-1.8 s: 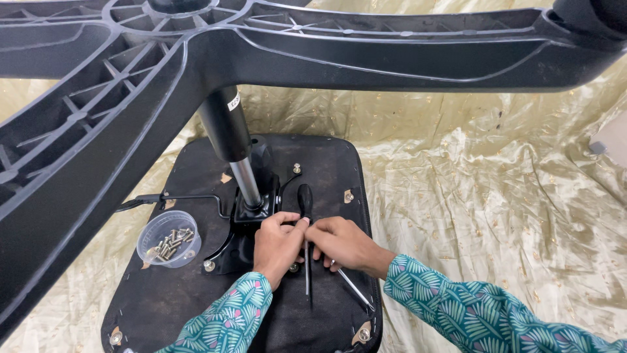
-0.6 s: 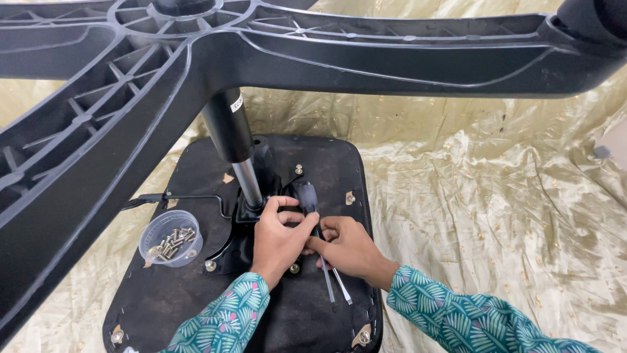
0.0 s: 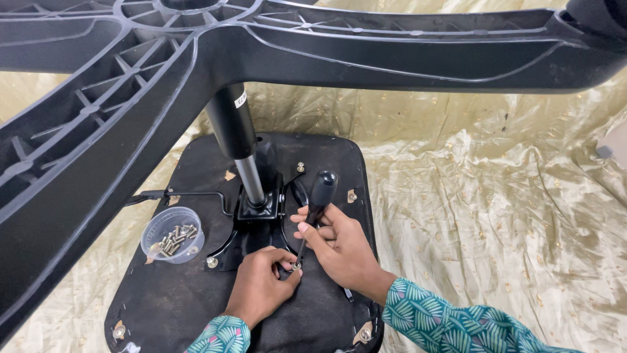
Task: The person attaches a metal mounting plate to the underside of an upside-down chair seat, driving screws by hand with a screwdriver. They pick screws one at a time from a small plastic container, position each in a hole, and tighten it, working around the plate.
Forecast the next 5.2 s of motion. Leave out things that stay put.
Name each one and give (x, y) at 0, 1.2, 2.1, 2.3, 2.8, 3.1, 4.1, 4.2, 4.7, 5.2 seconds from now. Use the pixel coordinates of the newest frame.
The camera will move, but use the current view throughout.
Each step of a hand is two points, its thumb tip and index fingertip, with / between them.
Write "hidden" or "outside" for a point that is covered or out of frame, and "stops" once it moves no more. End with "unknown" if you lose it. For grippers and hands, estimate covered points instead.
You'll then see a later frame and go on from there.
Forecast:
black-handled Phillips screwdriver: (315, 214) (284, 224) (373, 212) (375, 214) (374, 217) (372, 218) (367, 216) (369, 216) (370, 228) (369, 232)
left hand: (300, 273)/(295, 259) (298, 270)/(292, 264) (354, 262)/(352, 253) (358, 262)/(355, 254) (356, 260)/(355, 251) (357, 259)/(355, 252) (356, 258)/(352, 256) (356, 258)/(354, 256) (357, 258)/(349, 253) (352, 255)/(352, 255)
right hand: (304, 229)/(302, 215) (283, 243)/(285, 231) (370, 224)/(366, 209) (370, 226)/(367, 211) (368, 229)/(365, 211) (363, 232)/(366, 212) (352, 231)/(361, 218) (352, 229)/(363, 216) (362, 245)/(370, 244) (359, 249)/(369, 248)

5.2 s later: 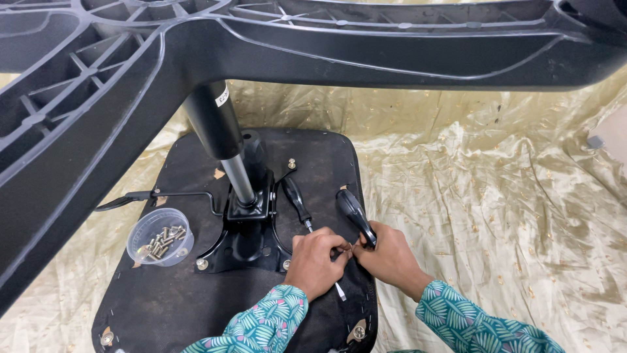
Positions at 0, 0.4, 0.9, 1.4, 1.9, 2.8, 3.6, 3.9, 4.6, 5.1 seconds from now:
black-handled Phillips screwdriver: (365, 229) (364, 232) (363, 234) (363, 235) (364, 234) (363, 217) (358, 210) (350, 210) (368, 206) (366, 233)
right hand: (356, 247)/(366, 245) (356, 251)/(362, 248) (362, 248)/(359, 247) (360, 247)/(360, 248) (356, 248)/(363, 248) (355, 221)/(358, 226) (346, 217)/(347, 200) (339, 222)/(343, 215) (357, 211)/(368, 217) (363, 248)/(360, 245)

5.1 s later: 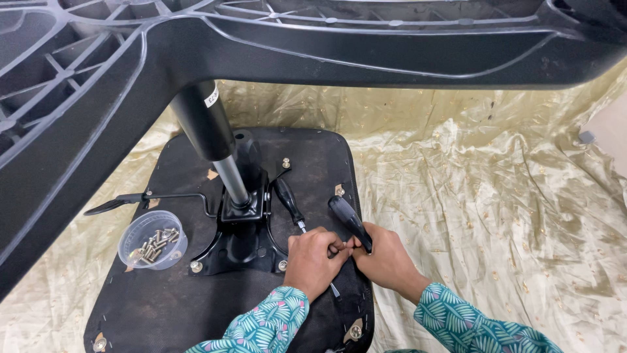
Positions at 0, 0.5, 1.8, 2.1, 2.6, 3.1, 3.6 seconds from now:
black-handled Phillips screwdriver: (361, 233) (359, 232) (352, 219) (350, 220) (346, 216) (354, 212) (359, 227)
right hand: (358, 249)/(355, 246) (353, 245)/(359, 246) (339, 227)/(340, 208) (335, 230)/(345, 222) (338, 229)/(339, 215) (341, 224)/(359, 220) (329, 232)/(350, 226)

